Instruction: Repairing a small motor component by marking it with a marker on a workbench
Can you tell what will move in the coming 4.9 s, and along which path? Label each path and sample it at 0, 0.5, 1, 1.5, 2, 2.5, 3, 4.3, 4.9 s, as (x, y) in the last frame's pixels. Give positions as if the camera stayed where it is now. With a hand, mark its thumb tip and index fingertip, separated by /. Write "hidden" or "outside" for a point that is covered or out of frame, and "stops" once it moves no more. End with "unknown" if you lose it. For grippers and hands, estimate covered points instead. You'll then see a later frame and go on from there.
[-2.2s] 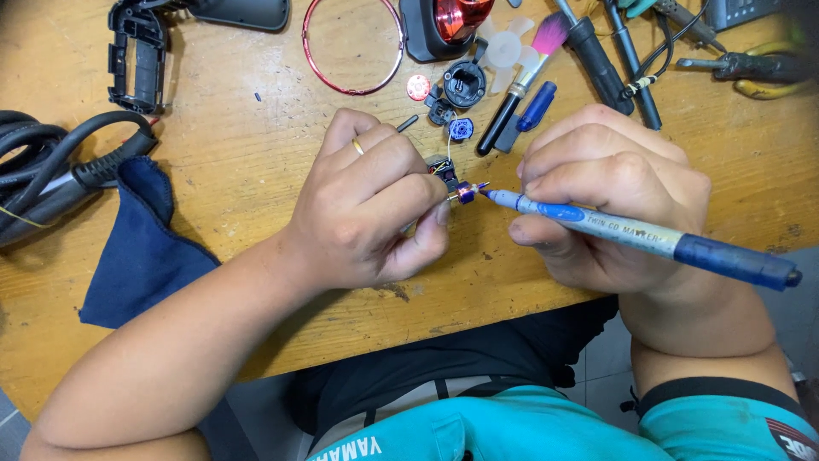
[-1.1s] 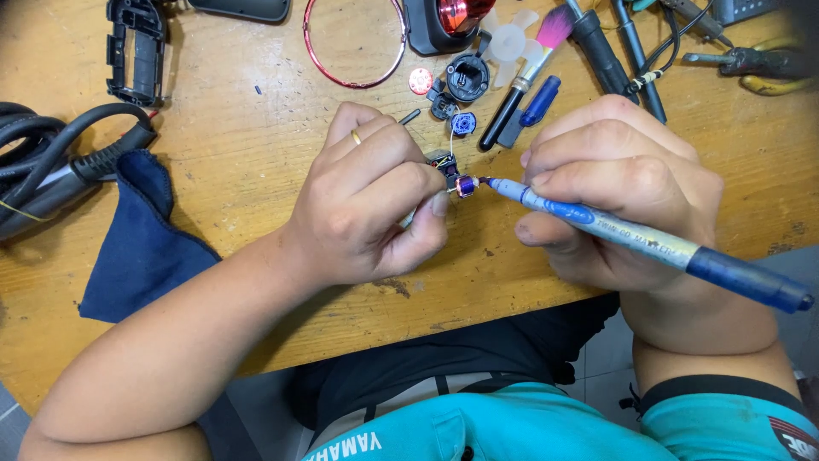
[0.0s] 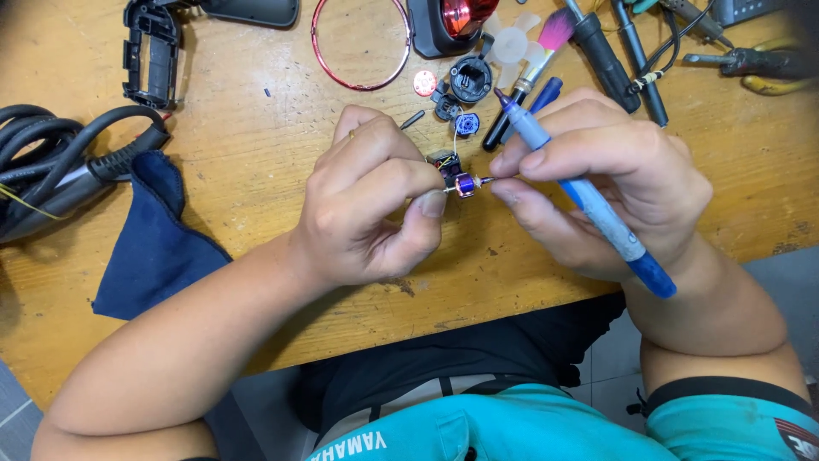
blue and silver marker pen: (586, 196) (603, 208) (603, 195) (686, 255) (658, 258) (648, 260) (646, 259) (654, 249) (674, 193)
small purple motor rotor with metal shaft: (466, 186) (481, 189) (481, 180) (462, 165) (471, 168) (471, 166) (472, 164) (474, 167) (479, 181)
left hand: (439, 190)/(438, 193) (449, 186)/(458, 191) (454, 179)/(452, 170) (441, 176)/(435, 161) (447, 179)/(444, 167) (447, 178)/(441, 166) (446, 178)/(444, 164) (442, 177)/(447, 167) (452, 183)/(454, 175)
right hand: (491, 186)/(537, 162) (510, 192)/(555, 172) (513, 182)/(548, 155) (589, 249)/(566, 189) (550, 241)/(547, 188) (536, 239)/(538, 186) (533, 233)/(534, 182) (537, 229)/(532, 177) (564, 209)/(547, 168)

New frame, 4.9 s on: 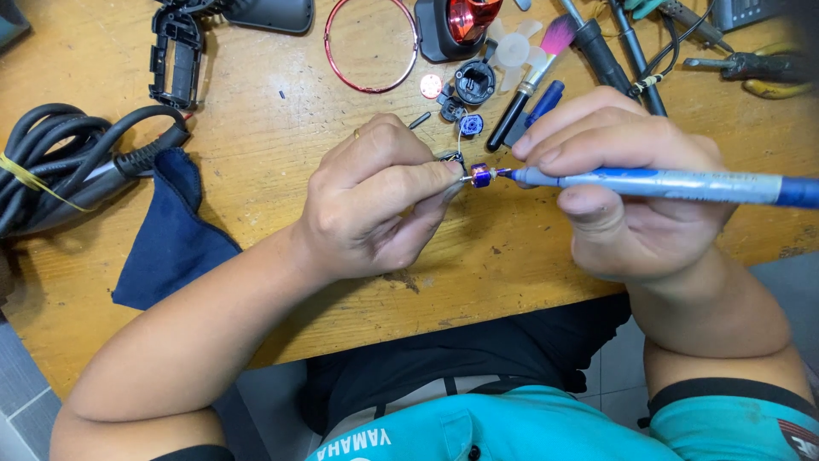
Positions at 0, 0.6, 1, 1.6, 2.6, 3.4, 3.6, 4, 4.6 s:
blue and silver marker pen: (665, 184) (668, 173) (664, 177) (665, 189) (668, 220) (613, 166) (612, 176) (641, 166) (636, 239)
small purple motor rotor with metal shaft: (481, 175) (482, 177) (483, 177) (483, 177) (473, 170) (496, 182) (496, 189) (483, 163) (475, 156)
left hand: (455, 177)/(456, 170) (459, 182)/(458, 173) (457, 181)/(459, 170) (456, 181)/(459, 171) (452, 180)/(448, 177) (476, 198)/(474, 193) (482, 206)/(482, 202) (474, 192)/(476, 195) (466, 185)/(465, 182)
right hand: (561, 200)/(546, 163) (568, 192)/(544, 160) (567, 191)/(551, 156) (562, 197)/(551, 162) (562, 210)/(559, 171) (532, 170)/(583, 136) (533, 176)/(572, 144) (559, 155)/(570, 110) (550, 218)/(551, 179)

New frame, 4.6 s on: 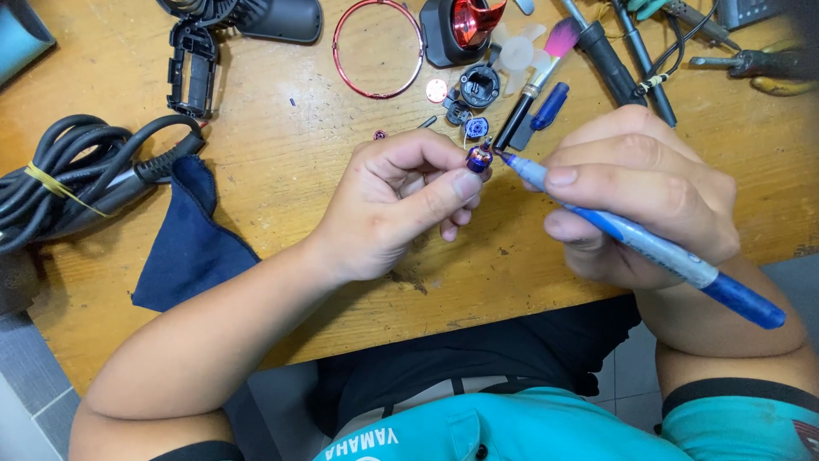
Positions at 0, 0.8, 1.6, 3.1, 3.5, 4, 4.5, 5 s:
right hand: (552, 219)/(553, 181) (542, 216)/(547, 179) (541, 216)/(545, 175) (556, 212)/(562, 168) (541, 213)/(540, 171) stops

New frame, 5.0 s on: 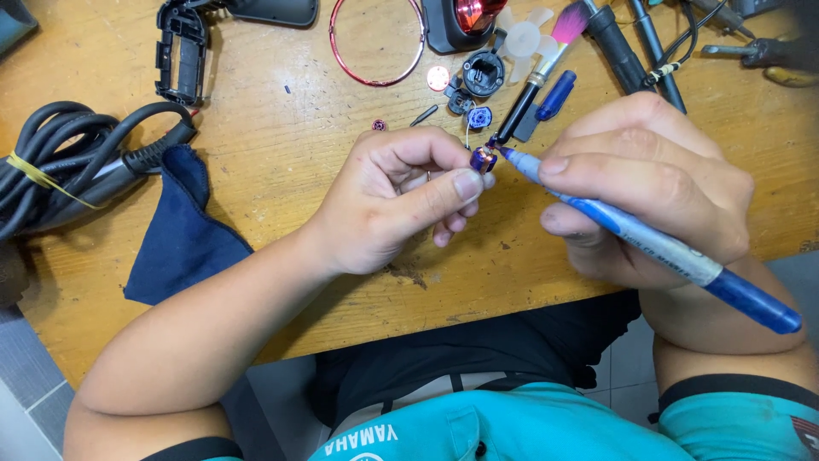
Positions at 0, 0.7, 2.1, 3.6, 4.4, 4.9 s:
blue and silver marker pen: (646, 238) (648, 238) (638, 247) (661, 225) stops
right hand: (546, 212)/(551, 169) (550, 215)/(549, 172) (545, 219)/(547, 181) (559, 226)/(553, 175) (560, 224)/(555, 175) (565, 223)/(559, 173)

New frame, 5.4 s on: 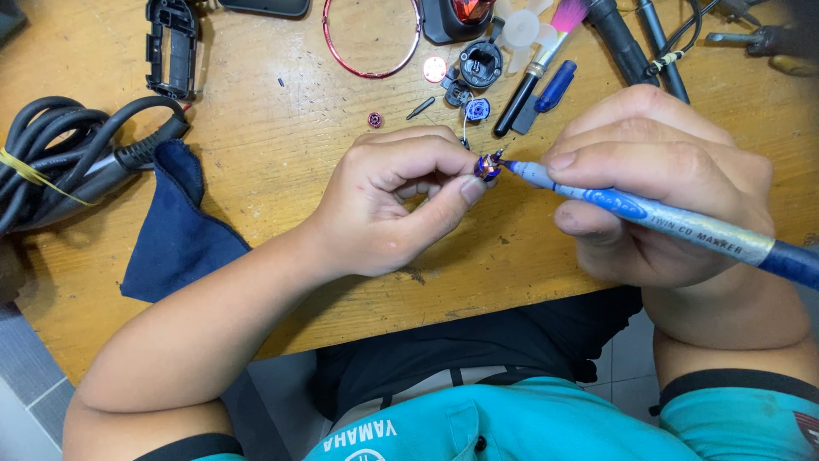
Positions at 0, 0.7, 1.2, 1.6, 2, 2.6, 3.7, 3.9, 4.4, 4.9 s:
blue and silver marker pen: (665, 219) (669, 206) (670, 195) (668, 194) (665, 191) (658, 192) (666, 214) (668, 211) (710, 230) (660, 291)
small purple motor rotor with metal shaft: (488, 166) (488, 170) (488, 172) (487, 172) (486, 173) (483, 178) (482, 186) (488, 191) (495, 188) (486, 176)
left hand: (482, 183)/(482, 190) (482, 183)/(491, 181) (479, 183)/(490, 179) (478, 183)/(489, 179) (477, 182)/(488, 177) (476, 183)/(487, 183) (473, 186)/(484, 190) (474, 189)/(489, 191) (482, 187)/(492, 175) (477, 179)/(478, 162)
right hand: (558, 217)/(553, 166) (563, 214)/(553, 166) (570, 205)/(562, 156) (571, 203)/(564, 155) (571, 198)/(562, 154) (564, 200)/(556, 159) (573, 222)/(557, 175) (577, 222)/(561, 171) (622, 227)/(608, 182) (541, 267)/(552, 208)

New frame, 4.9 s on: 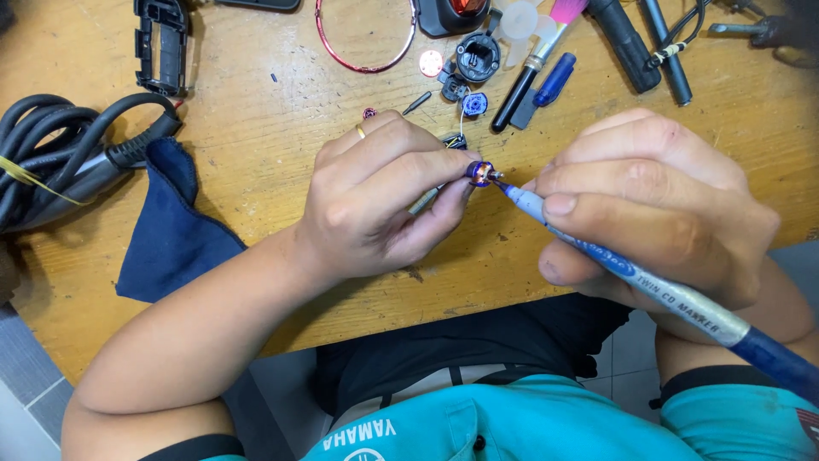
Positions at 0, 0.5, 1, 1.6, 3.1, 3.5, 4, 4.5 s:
blue and silver marker pen: (659, 291) (657, 276) (661, 262) (689, 225) (647, 261) (640, 259) (646, 263) (648, 263)
left hand: (472, 175)/(473, 158) (472, 178)/(480, 163) (472, 178)/(481, 167) (461, 182)/(484, 186) (456, 193)/(473, 220) stops
right hand: (537, 266)/(548, 205) (546, 261)/(546, 201) (553, 246)/(555, 190) (596, 215)/(602, 163) (536, 250)/(541, 194) (533, 237)/(536, 185) stops

